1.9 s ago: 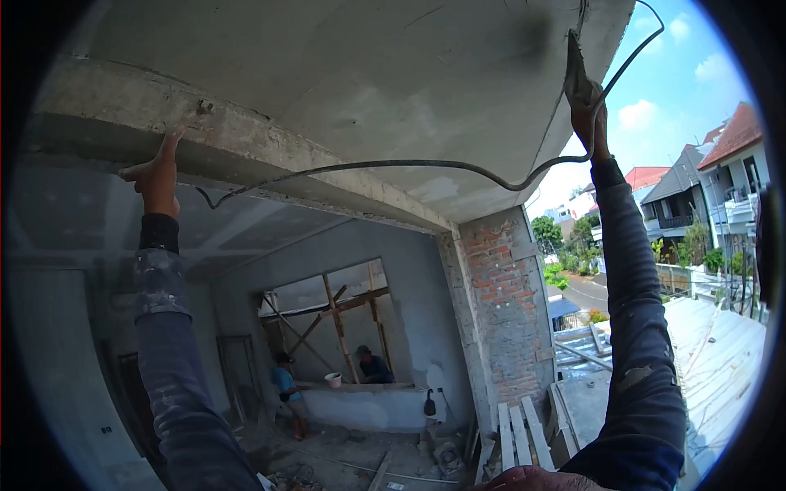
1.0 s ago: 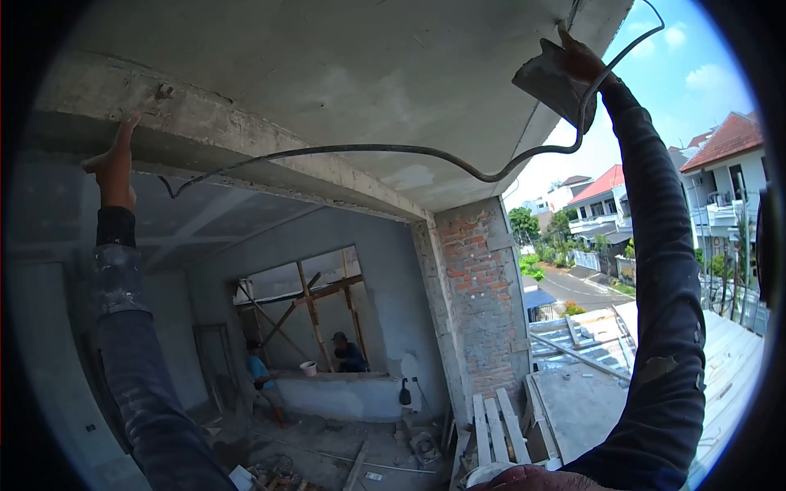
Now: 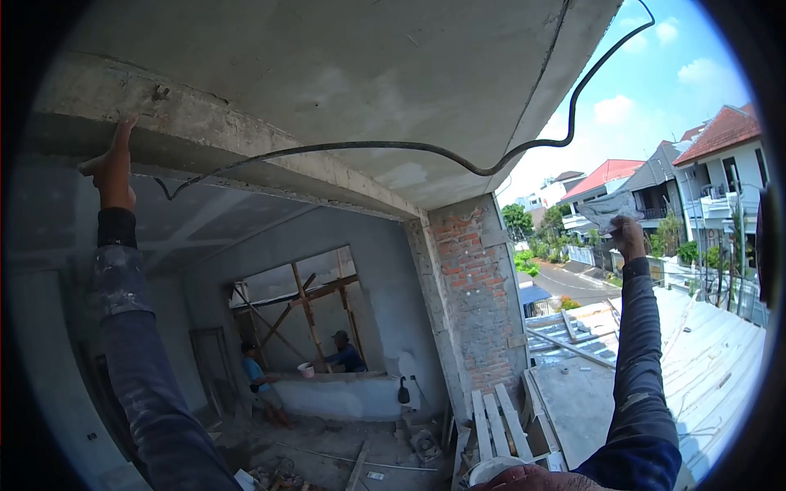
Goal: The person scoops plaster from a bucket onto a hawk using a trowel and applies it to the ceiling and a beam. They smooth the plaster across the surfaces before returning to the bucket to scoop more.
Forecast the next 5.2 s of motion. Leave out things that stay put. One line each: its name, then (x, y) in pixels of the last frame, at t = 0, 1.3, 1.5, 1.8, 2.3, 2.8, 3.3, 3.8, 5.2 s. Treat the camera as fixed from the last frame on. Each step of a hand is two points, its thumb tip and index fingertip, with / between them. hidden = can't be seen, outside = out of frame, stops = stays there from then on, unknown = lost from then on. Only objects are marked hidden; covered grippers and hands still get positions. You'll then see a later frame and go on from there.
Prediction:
flat plaster-covered smoothing pad: (608, 210) (528, 71) (522, 65) (538, 35) (548, 4) (560, 62) outside (342, 12) (382, 53)
left hand: (136, 117)/(95, 156) (133, 115)/(87, 165) stops
right hand: (618, 214)/(616, 216) (514, 86)/(516, 74) (515, 75)/(516, 68) (548, 34)/(541, 27) (538, 18)/(539, 10) (548, 86)/(554, 77) (531, 13)/outside (338, 50)/(342, 12) (376, 93)/(381, 56)

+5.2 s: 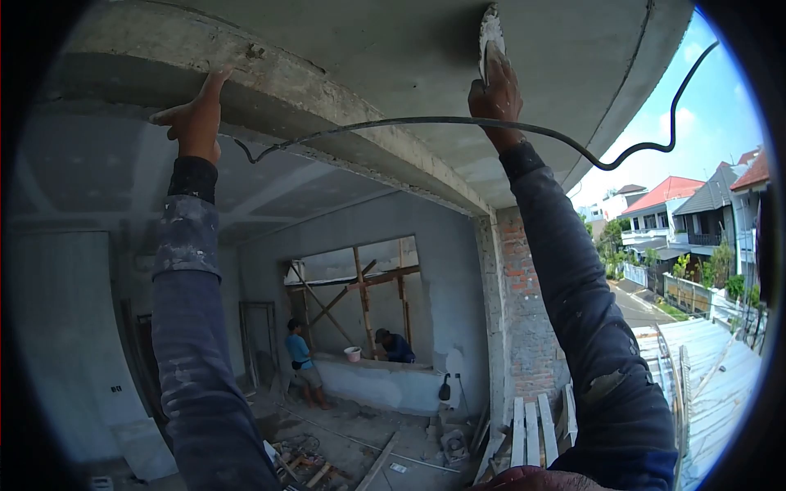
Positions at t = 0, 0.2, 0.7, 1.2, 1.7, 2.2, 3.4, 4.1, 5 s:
flat plaster-covered smoothing pad: (491, 41) (444, 61) (619, 203) hidden hidden hidden outside hidden (688, 340)
left hand: (228, 68)/(160, 124) (228, 69)/(160, 126) (229, 73)/(171, 122) (232, 71)/(169, 114) (224, 68)/(156, 122) (224, 69)/(157, 123) (224, 68)/(159, 122) (225, 74)/(181, 97) (295, 9)/outside
right hand: (485, 79)/(490, 43) (449, 102)/(452, 66) (616, 233)/(629, 209) unknown

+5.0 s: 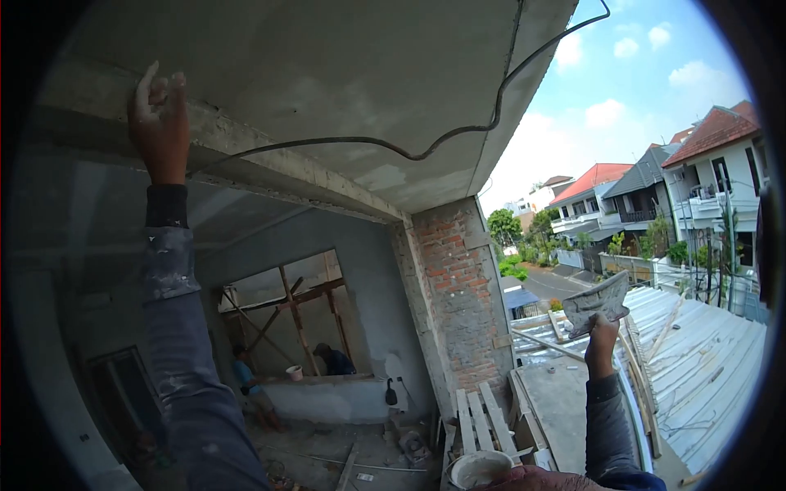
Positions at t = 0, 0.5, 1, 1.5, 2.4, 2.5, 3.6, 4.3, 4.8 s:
flat plaster-covered smoothing pad: (597, 304) (610, 322) (623, 322) (621, 320) (649, 186) (652, 67) outside outside outside
left hand: (177, 77)/(150, 68) (371, 29)/outside (382, 27)/outside (354, 23)/(342, 9) (236, 426)/(239, 406) (177, 355)/(162, 333) (121, 106)/(79, 147) stops
right hand: (594, 317)/(596, 313) (605, 336)/(610, 329) (621, 335)/(623, 332) (619, 333)/(622, 328) (640, 207)/(642, 200) (639, 93)/(638, 92) outside (493, 1)/outside (449, 7)/outside

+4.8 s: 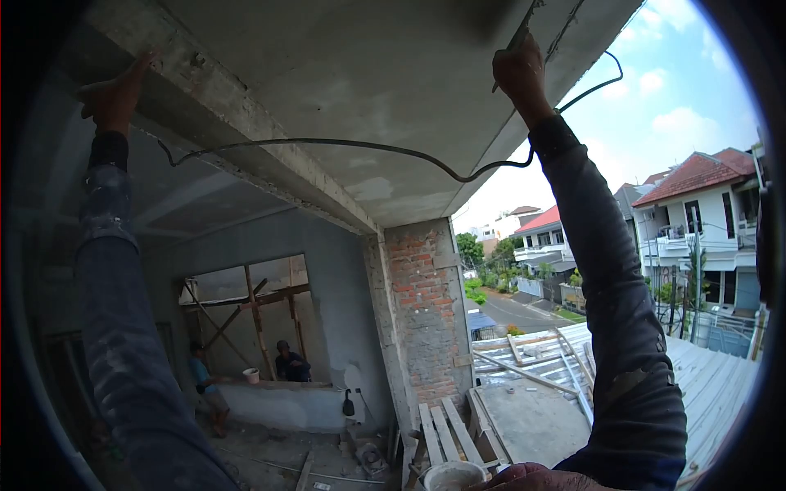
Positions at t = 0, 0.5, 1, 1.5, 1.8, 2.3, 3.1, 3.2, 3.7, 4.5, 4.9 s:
flat plaster-covered smoothing pad: (519, 34) (486, 26) (523, 65) (407, 42) outside (490, 6) (301, 26) (300, 27) outside outside (291, 0)
right hand: (505, 50)/(512, 38) (488, 49)/(493, 27) (507, 81)/(509, 79) (411, 69)/(417, 33) (465, 20)/outside (469, 42)/(486, 9) (290, 53)/(303, 11) (297, 66)/(305, 24) outside outside (296, 33)/outside

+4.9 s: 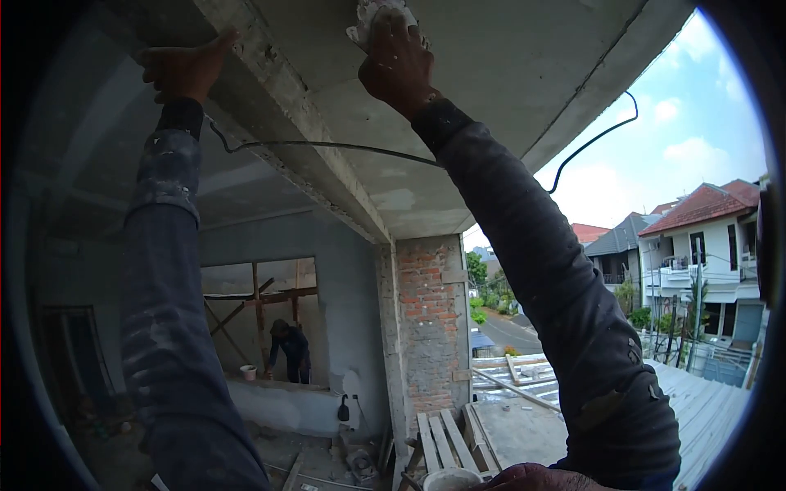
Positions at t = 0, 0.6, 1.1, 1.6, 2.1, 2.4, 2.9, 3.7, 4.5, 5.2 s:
flat plaster-covered smoothing pad: (382, 20) (611, 51) (608, 59) (584, 76) (519, 63) (489, 75) (593, 68) (575, 85) (446, 82) (557, 169)
right hand: (383, 50)/(388, 15) (597, 64)/(603, 54) (593, 76)/(598, 58) (568, 100)/(574, 77) (503, 83)/(513, 61) (492, 101)/(497, 71) (575, 79)/(579, 65) (559, 110)/(556, 107) (445, 103)/(449, 77) (547, 177)/(553, 166)

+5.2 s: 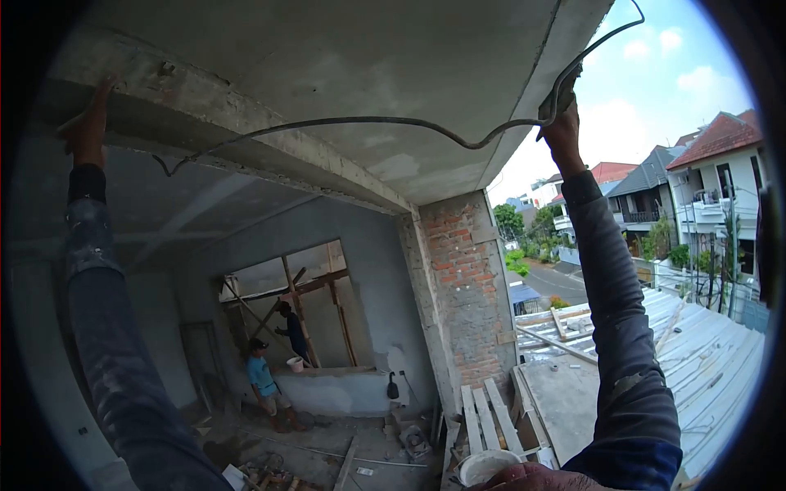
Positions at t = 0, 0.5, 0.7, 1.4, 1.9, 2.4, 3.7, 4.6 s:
flat plaster-covered smoothing pad: (559, 95) (518, 18) (527, 20) (554, 7) (406, 31) (506, 35) (503, 55) (433, 66)
right hand: (548, 108)/(553, 91) (500, 47)/(515, 23) (514, 52)/(527, 24) (536, 31)/(551, 11) (409, 72)/(413, 36) (497, 60)/(501, 30) (512, 79)/(508, 80) (430, 91)/(429, 60)

